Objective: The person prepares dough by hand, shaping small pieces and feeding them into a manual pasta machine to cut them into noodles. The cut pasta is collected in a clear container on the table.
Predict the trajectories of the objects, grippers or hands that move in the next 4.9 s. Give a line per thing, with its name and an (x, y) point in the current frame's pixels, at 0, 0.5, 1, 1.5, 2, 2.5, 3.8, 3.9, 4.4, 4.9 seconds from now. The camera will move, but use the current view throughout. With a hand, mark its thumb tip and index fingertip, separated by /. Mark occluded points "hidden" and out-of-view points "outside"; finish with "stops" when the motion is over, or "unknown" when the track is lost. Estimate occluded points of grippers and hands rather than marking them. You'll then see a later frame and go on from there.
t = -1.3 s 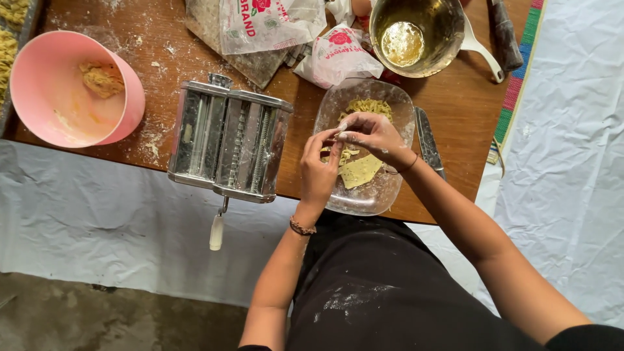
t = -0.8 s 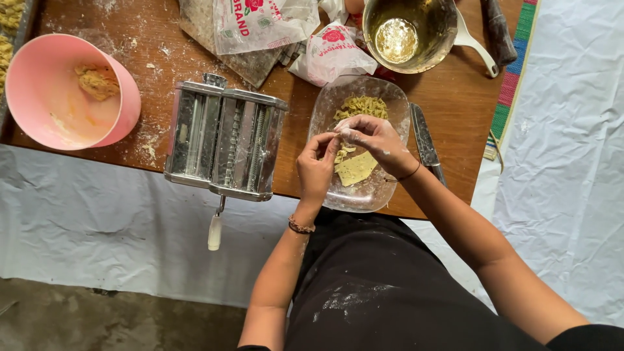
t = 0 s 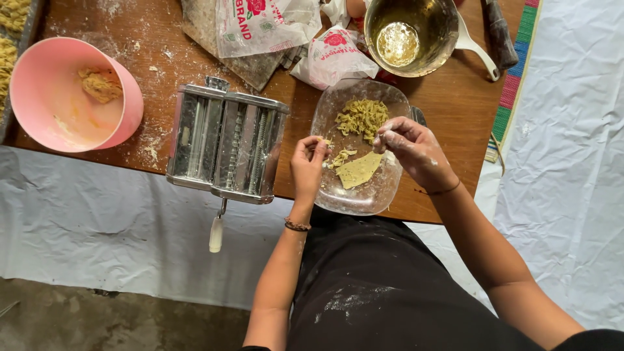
small bunch of pale yellow dough strands: (327, 142) (320, 154) (316, 152) (315, 151) (318, 153) (327, 153) (340, 156) (342, 157) (354, 151) (375, 146)
left hand: (323, 142)/(319, 138) (303, 170)/(316, 152) (306, 167)/(315, 155) (308, 165)/(317, 156) (305, 165)/(314, 157) (315, 150)/(325, 143) (328, 157)/(328, 154) (325, 157)/(324, 153) (320, 154)/(319, 151) (352, 170)/(348, 143)
right hand: (387, 136)/(381, 129) (342, 147)/(340, 143) (318, 161)/(330, 153) (324, 160)/(328, 152) (325, 159)/(328, 154) (335, 161)/(331, 155) (356, 154)/(351, 152) (365, 150)/(359, 148) (396, 144)/(390, 139) (386, 152)/(381, 146)

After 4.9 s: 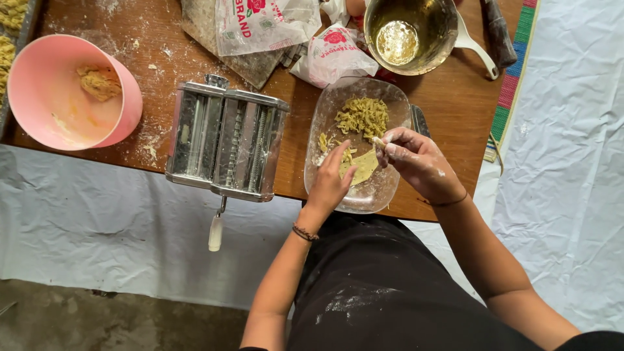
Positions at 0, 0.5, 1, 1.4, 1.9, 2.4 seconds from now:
small bunch of pale yellow dough strands: (377, 142) (376, 137) (378, 130) (341, 153) (338, 144) (335, 135)
left hand: (354, 168)/(350, 141) (351, 168)/(354, 161) (341, 168)/(342, 158) (316, 161)/(322, 147) (320, 165)/(329, 156) (325, 156)/(327, 142)
right hand: (388, 148)/(384, 142) (388, 142)/(384, 135) (389, 135)/(384, 130) (351, 155)/(350, 149) (320, 149)/(327, 144) (333, 139)/(337, 135)

